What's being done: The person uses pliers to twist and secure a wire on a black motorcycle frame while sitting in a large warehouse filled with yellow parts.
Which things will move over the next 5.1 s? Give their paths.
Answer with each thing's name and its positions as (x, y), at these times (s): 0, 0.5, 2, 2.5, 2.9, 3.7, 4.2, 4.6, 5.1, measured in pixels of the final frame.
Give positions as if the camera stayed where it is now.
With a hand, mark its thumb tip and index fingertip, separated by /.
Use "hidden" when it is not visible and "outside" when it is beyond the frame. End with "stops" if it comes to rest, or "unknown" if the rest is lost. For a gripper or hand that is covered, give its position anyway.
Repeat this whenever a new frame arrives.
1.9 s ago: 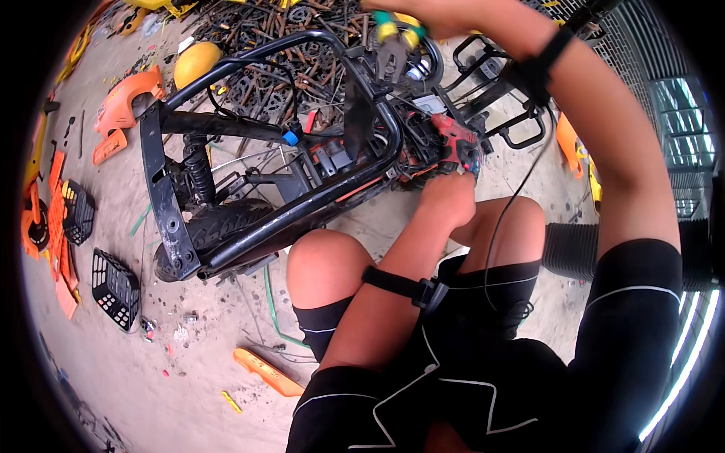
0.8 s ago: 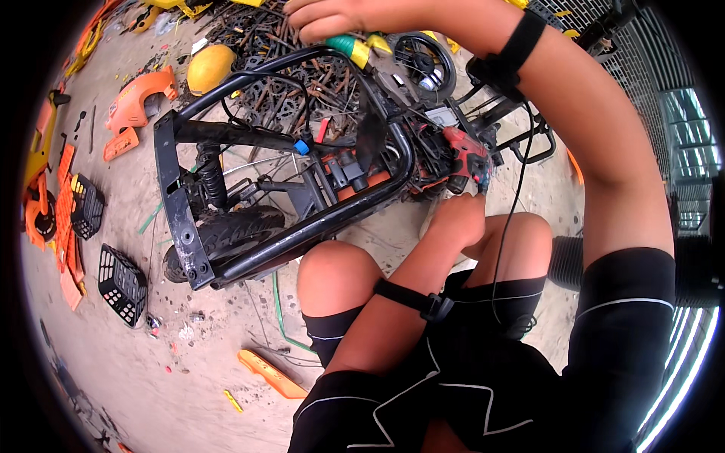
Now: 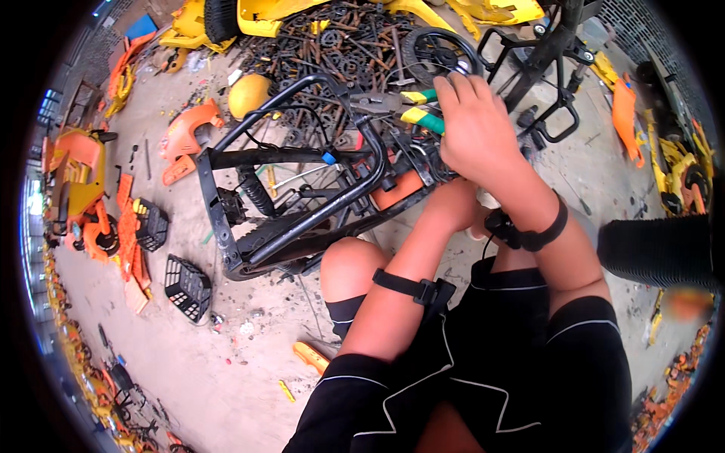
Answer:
pliers with green and yellow handles: (408, 106) (426, 84) (417, 136) (405, 144) (425, 124) (403, 146) (401, 137) (398, 138) (416, 135)
left hand: (476, 199)/(479, 185) (449, 207)/(451, 188) (458, 210)/(455, 186) (446, 211)/(446, 194) (446, 203)/(446, 189) (443, 197)/(446, 186) (440, 199)/(443, 183) (440, 210)/(442, 191) (454, 199)/(453, 178)
right hand: (460, 124)/(444, 77) (442, 128)/(430, 101) (423, 174)/(419, 147) (410, 182)/(404, 157) (435, 155)/(425, 139) (429, 189)/(416, 158) (424, 182)/(415, 134) (421, 178)/(408, 138) (429, 169)/(414, 143)

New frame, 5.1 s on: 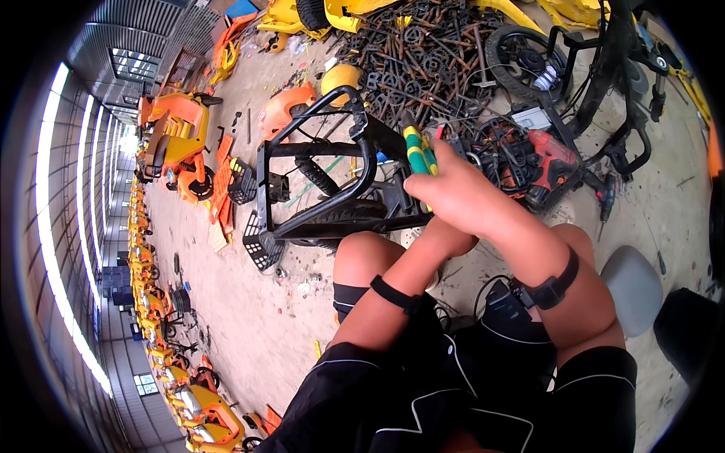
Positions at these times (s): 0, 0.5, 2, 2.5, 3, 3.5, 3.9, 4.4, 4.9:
pliers with green and yellow handles: (416, 147) (399, 150) (440, 125) (461, 115) (454, 151) (487, 167) (489, 166) hidden hidden
left hand: (486, 216)/(491, 194) (476, 222)/(485, 203) (476, 228)/(484, 211) (466, 158)/(469, 151) (470, 146)/(485, 147) (487, 154)/(490, 160) (489, 148)/(494, 161) (497, 158)/(493, 148) (493, 162)/(493, 149)
right hand: (410, 184)/(425, 154) (407, 193)/(426, 140) (464, 180)/(428, 131) (467, 183)/(448, 122) (461, 206)/(465, 159) (380, 119)/(383, 97) (372, 115)/(373, 103) (380, 109)/(379, 99) (382, 110)/(384, 98)

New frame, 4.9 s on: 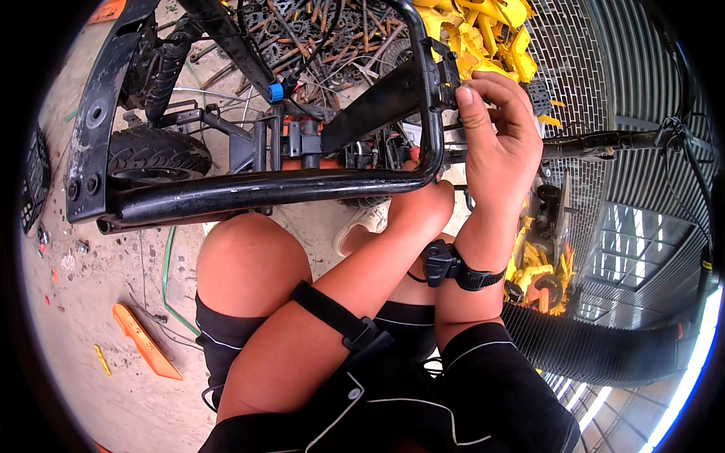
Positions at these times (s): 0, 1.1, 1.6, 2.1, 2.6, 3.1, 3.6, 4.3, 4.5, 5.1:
pliers with green and yellow handles: hidden hidden (436, 172) (443, 191) (449, 182) (443, 195) (455, 234) (461, 235) (458, 235) (450, 233)
left hand: (438, 181)/(422, 162) (449, 177)/(423, 159) (442, 190)/(430, 175) (448, 235)/(462, 181) (449, 237)/(467, 157) (434, 248)/(462, 175) (415, 242)/(487, 204) (423, 237)/(493, 205) (421, 236)/(490, 206) (410, 240)/(481, 208)
right hand: (461, 93)/(468, 83) (464, 91)/(470, 88) (500, 136)/(497, 127) (480, 162)/(472, 158) (504, 190)/(485, 184) (556, 232)/(511, 210) (533, 246)/(490, 207) (500, 251)/(491, 213) (495, 246)/(491, 215) (493, 245)/(489, 216)

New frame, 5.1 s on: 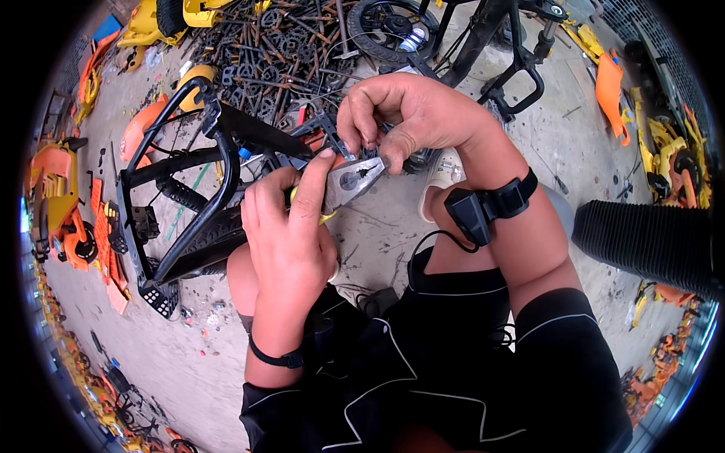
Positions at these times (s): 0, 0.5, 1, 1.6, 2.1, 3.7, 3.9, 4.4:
pliers with green and yellow handles: (331, 193) (330, 193) (326, 193) (315, 190) (316, 169) (342, 189) stops
left hand: (304, 218)/(324, 151) (304, 218)/(328, 148) (301, 223)/(324, 150) (300, 220)/(307, 144) (324, 206)/(320, 152) (301, 205)/(317, 149) (302, 206)/(315, 154) (297, 210)/(313, 157)
right hand: (382, 176)/(372, 141) (389, 184)/(380, 139) (386, 184)/(377, 140) (359, 137)/(341, 127) (303, 141)/(307, 141) (418, 178)/(401, 150) (418, 181)/(402, 153) (419, 179)/(401, 158)

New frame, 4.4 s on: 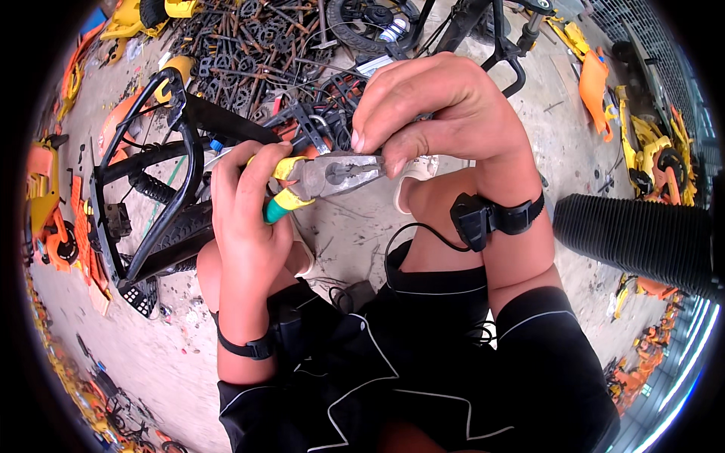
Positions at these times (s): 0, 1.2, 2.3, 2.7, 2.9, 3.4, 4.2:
right hand: (385, 168)/(366, 145) (379, 161)/(360, 140) (380, 163)/(361, 139) (380, 162)/(361, 141) (380, 161)/(361, 141) (378, 158)/(359, 135) (375, 157)/(356, 134)

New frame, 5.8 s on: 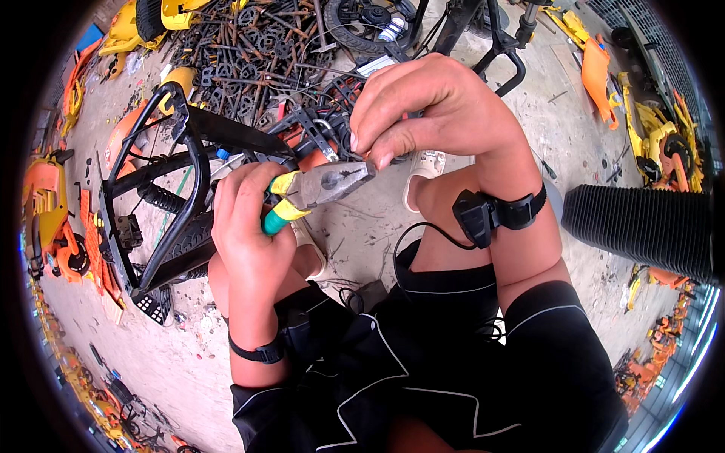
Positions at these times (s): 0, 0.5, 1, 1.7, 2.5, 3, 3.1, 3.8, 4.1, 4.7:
left hand: (271, 208)/(278, 167) (263, 204)/(273, 155) (265, 204)/(276, 157) (265, 210)/(275, 163) (274, 209)/(281, 159) (273, 208)/(282, 159) (271, 207)/(281, 160) (275, 211)/(285, 170) (256, 215)/(269, 170) (252, 222)/(268, 165)
right hand: (376, 160)/(356, 142) (376, 160)/(356, 140) (376, 161)/(356, 144) (376, 164)/(359, 146) (379, 164)/(363, 143) (376, 161)/(356, 143) (376, 160)/(356, 143) (372, 177)/(357, 155) (383, 178)/(365, 157) (387, 177)/(367, 160)

